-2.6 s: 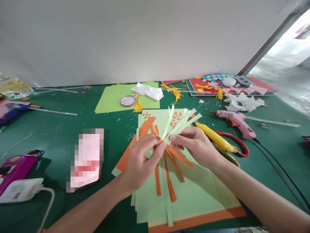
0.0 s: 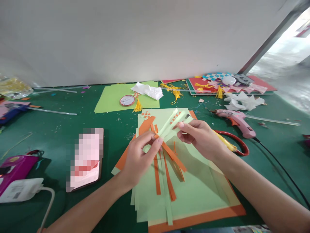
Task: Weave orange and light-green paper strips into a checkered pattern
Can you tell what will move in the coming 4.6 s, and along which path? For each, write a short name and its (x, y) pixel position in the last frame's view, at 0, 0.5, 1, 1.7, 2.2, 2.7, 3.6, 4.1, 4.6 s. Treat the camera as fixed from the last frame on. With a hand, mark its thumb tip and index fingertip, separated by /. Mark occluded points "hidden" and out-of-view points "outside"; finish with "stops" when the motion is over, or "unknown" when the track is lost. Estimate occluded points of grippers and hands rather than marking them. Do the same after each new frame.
bunch of woven green and orange paper strips: (165, 135) (165, 135) (162, 136) (162, 137) (159, 134) (149, 128) (169, 147) (168, 141) (151, 128)
left hand: (161, 139)/(159, 151) (163, 139)/(159, 152) (161, 137)/(156, 151) (161, 138)/(156, 152) (159, 135)/(156, 148) (143, 125)/(146, 137) (168, 148)/(163, 161) (167, 142)/(163, 154) (147, 122)/(149, 134)
right hand: (176, 126)/(180, 138) (167, 138)/(173, 145) (166, 139)/(174, 153) (165, 145)/(171, 157) (164, 145)/(170, 155) (168, 137)/(171, 147) (172, 158)/(164, 144) (166, 136)/(173, 142) (172, 156)/(163, 155)

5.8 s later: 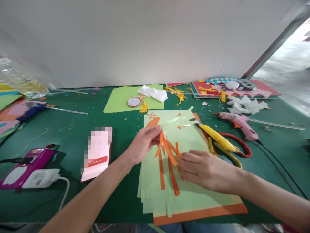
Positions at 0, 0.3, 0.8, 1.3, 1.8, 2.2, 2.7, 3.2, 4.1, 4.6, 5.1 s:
bunch of woven green and orange paper strips: (164, 132) (170, 139) (175, 147) (176, 147) (176, 146) (176, 146) (174, 141) (174, 141) stops
folded orange paper strip: (178, 154) (184, 176) (202, 118) (199, 117) (194, 125) (190, 126) (192, 123) (193, 124) (185, 128) stops
left hand: (163, 126)/(163, 139) (169, 135)/(164, 147) (173, 145)/(166, 154) (173, 148)/(169, 154) (172, 146)/(169, 153) (172, 146)/(169, 153) (170, 141)/(166, 150) (170, 141)/(166, 150) (171, 144)/(167, 152) (173, 142)/(167, 153) (173, 142)/(168, 153)
right hand: (183, 172)/(188, 175) (191, 187)/(194, 195) (204, 112)/(207, 103) (200, 116)/(202, 107) (193, 123)/(194, 116) (188, 124)/(188, 120) (193, 122)/(193, 122) (191, 123)/(192, 120) (185, 125)/(188, 131) stops

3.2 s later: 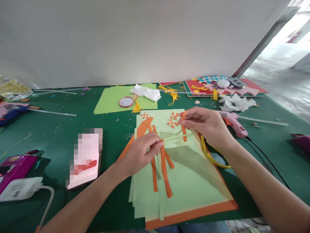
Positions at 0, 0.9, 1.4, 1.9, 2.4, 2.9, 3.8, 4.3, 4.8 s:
bunch of woven green and orange paper strips: (166, 142) (167, 145) (166, 145) (166, 145) (167, 145) (166, 144) (159, 131) stops
folded orange paper strip: (184, 124) (176, 128) (177, 128) (177, 130) (179, 133) (177, 132) (167, 130) stops
left hand: (161, 143)/(157, 151) (162, 146)/(158, 153) (163, 144)/(158, 155) (164, 144)/(159, 156) (164, 144)/(159, 156) (163, 143)/(159, 155) (152, 132)/(152, 144) stops
right hand: (181, 123)/(183, 120) (175, 126)/(179, 131) (177, 123)/(179, 129) (176, 125)/(180, 130) (177, 123)/(180, 129) (176, 126)/(176, 131) (165, 135)/(170, 145) (165, 136)/(167, 146) (164, 137)/(163, 140)

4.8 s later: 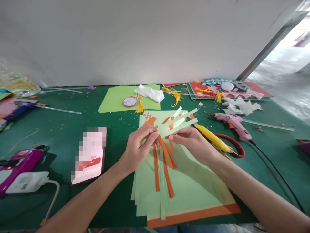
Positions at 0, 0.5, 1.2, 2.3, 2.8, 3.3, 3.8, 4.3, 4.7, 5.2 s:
folded orange paper strip: (171, 131) (174, 132) (167, 141) (168, 140) (168, 141) (169, 143) (170, 143) (171, 147) hidden hidden
left hand: (156, 133)/(156, 144) (157, 134)/(158, 145) (156, 132)/(156, 145) (158, 133)/(155, 144) (158, 132)/(155, 143) (158, 133)/(156, 143) (159, 134)/(155, 145) (159, 134)/(155, 145) (159, 134)/(156, 145) (164, 141)/(164, 130)
right hand: (168, 137)/(167, 140) (169, 140)/(165, 136) (167, 145)/(167, 147) (166, 138)/(165, 143) (165, 138)/(165, 144) (165, 137)/(165, 142) (165, 137)/(167, 142) (165, 139)/(166, 144) (164, 140)/(164, 143) (164, 141)/(164, 146)

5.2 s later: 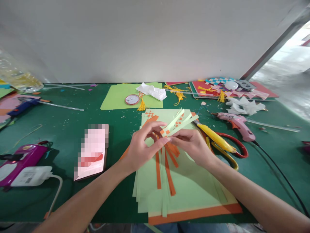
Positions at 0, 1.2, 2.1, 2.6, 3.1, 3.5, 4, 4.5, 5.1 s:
left hand: (167, 139)/(167, 128) (164, 135)/(164, 128) (164, 135)/(164, 130) (165, 135)/(163, 129) (164, 134)/(163, 131) (165, 135)/(164, 130) (164, 135)/(163, 131) stops
right hand: (167, 139)/(166, 144) (168, 139)/(172, 148) (170, 134)/(172, 141) (170, 133)/(173, 141) (168, 139)/(170, 146) (168, 139)/(169, 143) (173, 132)/(170, 143) (171, 137)/(171, 144) (170, 138)/(174, 149)

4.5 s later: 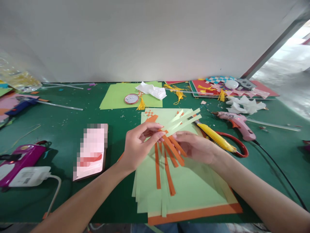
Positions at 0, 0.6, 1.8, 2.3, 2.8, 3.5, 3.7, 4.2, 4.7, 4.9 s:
left hand: (163, 133)/(161, 130) (162, 133)/(161, 128) (168, 136)/(167, 147) (164, 131)/(164, 139) (168, 136)/(165, 144) (169, 138)/(166, 147) (169, 137)/(166, 147) (169, 136)/(167, 146) (168, 136)/(166, 147) (168, 137)/(164, 148)
right hand: (171, 137)/(170, 144) (169, 138)/(174, 149) (178, 137)/(175, 143) (183, 121)/(184, 108) unknown

